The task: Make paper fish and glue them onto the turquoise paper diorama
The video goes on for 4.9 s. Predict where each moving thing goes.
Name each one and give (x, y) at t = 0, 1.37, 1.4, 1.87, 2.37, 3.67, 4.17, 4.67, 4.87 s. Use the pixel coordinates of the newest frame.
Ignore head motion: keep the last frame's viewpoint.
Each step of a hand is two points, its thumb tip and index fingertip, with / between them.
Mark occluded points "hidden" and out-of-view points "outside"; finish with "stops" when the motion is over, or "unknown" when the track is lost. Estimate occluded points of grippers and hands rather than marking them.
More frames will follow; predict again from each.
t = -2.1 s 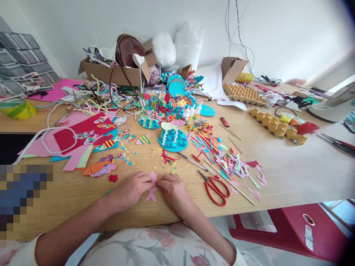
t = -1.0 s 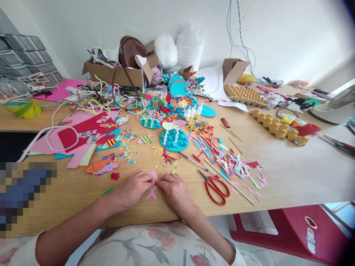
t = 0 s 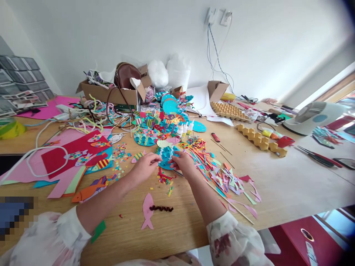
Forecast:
left hand: (157, 164)/(163, 163) (156, 165)/(167, 163) (156, 165)/(167, 163) (156, 167)/(166, 166) (157, 167)/(166, 166) (154, 169)/(164, 168) (152, 169)/(163, 168) (152, 170)/(162, 169) (151, 170)/(161, 170)
right hand: (172, 156)/(172, 151) (171, 158)/(170, 160) stops

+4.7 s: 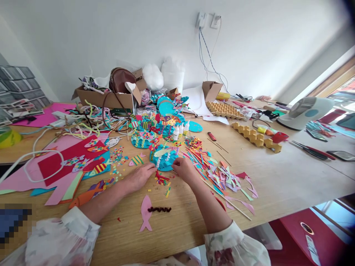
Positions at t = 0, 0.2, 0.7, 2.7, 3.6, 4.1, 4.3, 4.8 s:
left hand: (150, 172)/(159, 171) (148, 172)/(158, 172) (154, 157)/(159, 152) (151, 166)/(160, 161) (149, 174)/(160, 171) (148, 174)/(161, 170) (149, 174)/(161, 170) (146, 175)/(158, 173)
right hand: (174, 166)/(172, 167) (178, 166)/(177, 167) (171, 156)/(170, 150) (169, 159)/(168, 158) (169, 157)/(170, 161) (168, 159)/(170, 162) stops

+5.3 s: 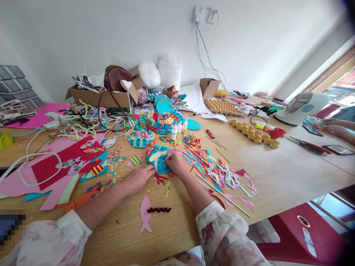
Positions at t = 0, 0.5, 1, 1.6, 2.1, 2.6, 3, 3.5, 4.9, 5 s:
round turquoise paper diorama with pale yellow fish on white coils: (160, 160) (161, 161) (162, 160) (161, 157) (161, 157) (162, 158) (162, 158) (163, 160) (163, 152) (163, 151)
right hand: (166, 160)/(167, 161) (166, 161)/(167, 162) (171, 164)/(171, 162) (158, 168)/(156, 167) (159, 169)/(158, 168) (159, 168)/(159, 168) (159, 168)/(158, 168) (170, 170)/(168, 171) (169, 162)/(169, 163) (169, 162)/(169, 163)

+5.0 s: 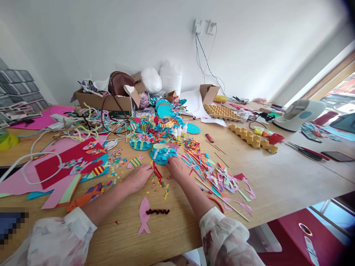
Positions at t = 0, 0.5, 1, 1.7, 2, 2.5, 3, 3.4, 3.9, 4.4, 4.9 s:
left hand: (149, 173)/(154, 173) (154, 170)/(158, 169) (163, 179)/(166, 180) (170, 192)/(164, 198) (153, 181)/(152, 186) (134, 213)/(140, 217) (130, 237)/(140, 231) (125, 229)/(139, 221) (130, 212)/(134, 199) (138, 203)/(142, 195) (141, 201)/(146, 194)
right hand: (168, 164)/(169, 165) (169, 166)/(169, 166) (170, 177)/(170, 180) (170, 195)/(171, 197) (172, 197)/(172, 200) (178, 207)/(175, 208) (168, 216)/(162, 209) (166, 212)/(161, 212) (165, 212)/(161, 209) (165, 209)/(161, 210) (168, 211)/(163, 211)

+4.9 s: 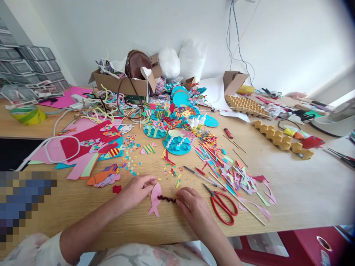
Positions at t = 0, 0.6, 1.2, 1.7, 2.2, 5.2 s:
pink paper fish with dark red pipe-cleaner coil: (156, 198) (157, 199) (157, 196) (153, 184) (150, 182) (67, 120)
left hand: (154, 186)/(158, 180) (157, 192)/(158, 193) (160, 189)/(159, 193) (158, 190)/(159, 180) (157, 188)/(158, 173) unknown
right hand: (179, 200)/(174, 199) (180, 203)/(173, 199) (179, 201)/(174, 202) (173, 194)/(168, 196) (171, 192)/(167, 195) (100, 141)/(100, 142)

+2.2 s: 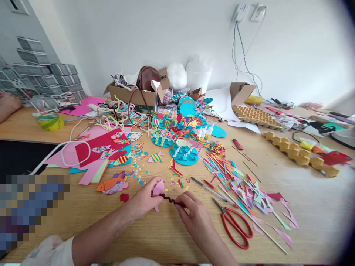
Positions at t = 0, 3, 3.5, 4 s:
pink paper fish with dark red pipe-cleaner coil: (158, 192) (86, 129) stops
right hand: (179, 204)/(174, 207) (112, 149)/(111, 150) (130, 212)/(114, 215) (142, 193)/(140, 196)

